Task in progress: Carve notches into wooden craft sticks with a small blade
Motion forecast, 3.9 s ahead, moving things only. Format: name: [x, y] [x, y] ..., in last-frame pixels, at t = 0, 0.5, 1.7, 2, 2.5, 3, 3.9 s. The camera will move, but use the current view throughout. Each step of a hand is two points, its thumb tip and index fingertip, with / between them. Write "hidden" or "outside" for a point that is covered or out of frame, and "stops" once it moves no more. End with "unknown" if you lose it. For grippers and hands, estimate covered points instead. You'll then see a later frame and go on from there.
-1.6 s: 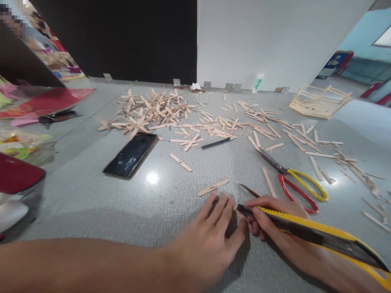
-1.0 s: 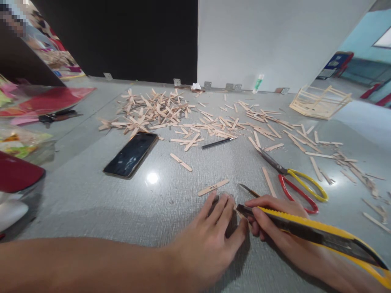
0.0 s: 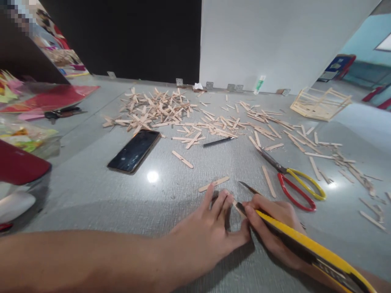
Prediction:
yellow and black utility knife: [299, 243] [305, 244] [301, 179] [301, 178] [349, 156] [338, 173] [327, 190]
wooden craft stick: [238, 209] [238, 209] [247, 224] [250, 229] [250, 229] [240, 215] [240, 211]
slim metal craft knife: [250, 189] [250, 189] [250, 189] [250, 189] [250, 189] [250, 189] [252, 217]
left hand: [232, 236]/[247, 219] [232, 234]/[246, 219] [268, 236]/[253, 231] [245, 211]/[243, 217] [223, 198]/[228, 195] [225, 192]/[222, 197] [226, 208]/[219, 212]
right hand: [245, 208]/[253, 224] [245, 212]/[258, 231] [247, 156]/[249, 176] [251, 157]/[250, 170] [266, 148]/[257, 161] unknown

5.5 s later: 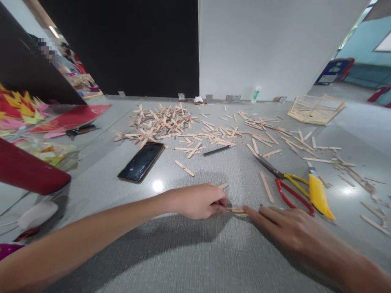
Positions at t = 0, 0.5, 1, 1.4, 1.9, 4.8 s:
left hand: [225, 211]/[222, 219] [223, 211]/[221, 221] [225, 211]/[221, 219] [226, 211]/[222, 219] [220, 213]/[221, 221] [231, 225]/[231, 213]
right hand: [272, 223]/[245, 211] [264, 212]/[243, 210] [268, 219]/[245, 211] [269, 223]/[246, 211] [271, 218]/[251, 213] unknown

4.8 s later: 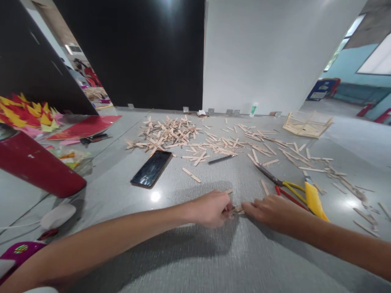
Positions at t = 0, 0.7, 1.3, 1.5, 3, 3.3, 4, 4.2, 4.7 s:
wooden craft stick: [236, 211] [229, 192] [242, 167] [242, 166] [248, 173] [246, 173] [240, 174] [239, 178] [235, 196]
slim metal craft knife: hidden [237, 191] [251, 179] [250, 179] hidden hidden [252, 184] [250, 184] [242, 197]
left hand: [236, 229]/[236, 219] [234, 184]/[222, 201] [253, 177]/[247, 180] [252, 177]/[247, 171] [263, 181]/[253, 166] [259, 182]/[246, 172] [257, 181]/[243, 182] [258, 187]/[243, 184] [257, 199]/[241, 196]

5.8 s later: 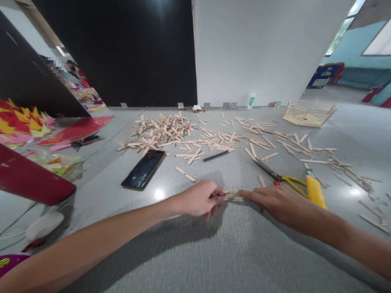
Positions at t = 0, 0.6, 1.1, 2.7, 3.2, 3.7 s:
left hand: [229, 210]/[226, 207] [231, 211]/[228, 208] [230, 212]/[227, 206] [232, 206]/[231, 196] [231, 209]/[230, 199] [232, 203]/[228, 203]
right hand: [261, 201]/[238, 195] [260, 202]/[253, 209] [260, 200]/[246, 199] unknown

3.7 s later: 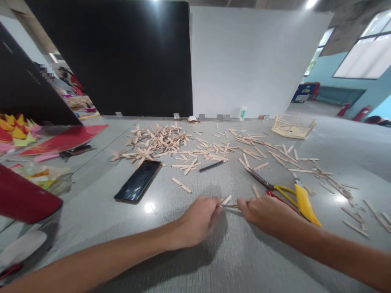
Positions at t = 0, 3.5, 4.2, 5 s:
left hand: [228, 215]/[224, 215] [233, 217]/[229, 211] [234, 216]/[230, 209] [229, 205]/[228, 222]

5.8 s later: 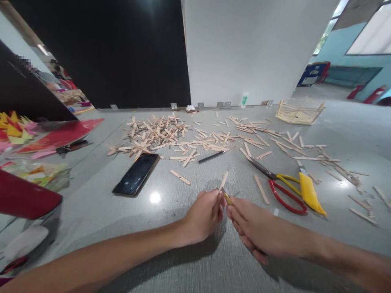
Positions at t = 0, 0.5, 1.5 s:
wooden craft stick: [223, 183] [225, 190] [237, 241]
slim metal craft knife: [227, 199] [234, 201] [256, 241]
left hand: [233, 207]/[232, 202] [239, 203]/[233, 210] [246, 245]/[243, 222]
right hand: [228, 210]/[229, 222] [236, 209]/[239, 224] [265, 247]/[297, 264]

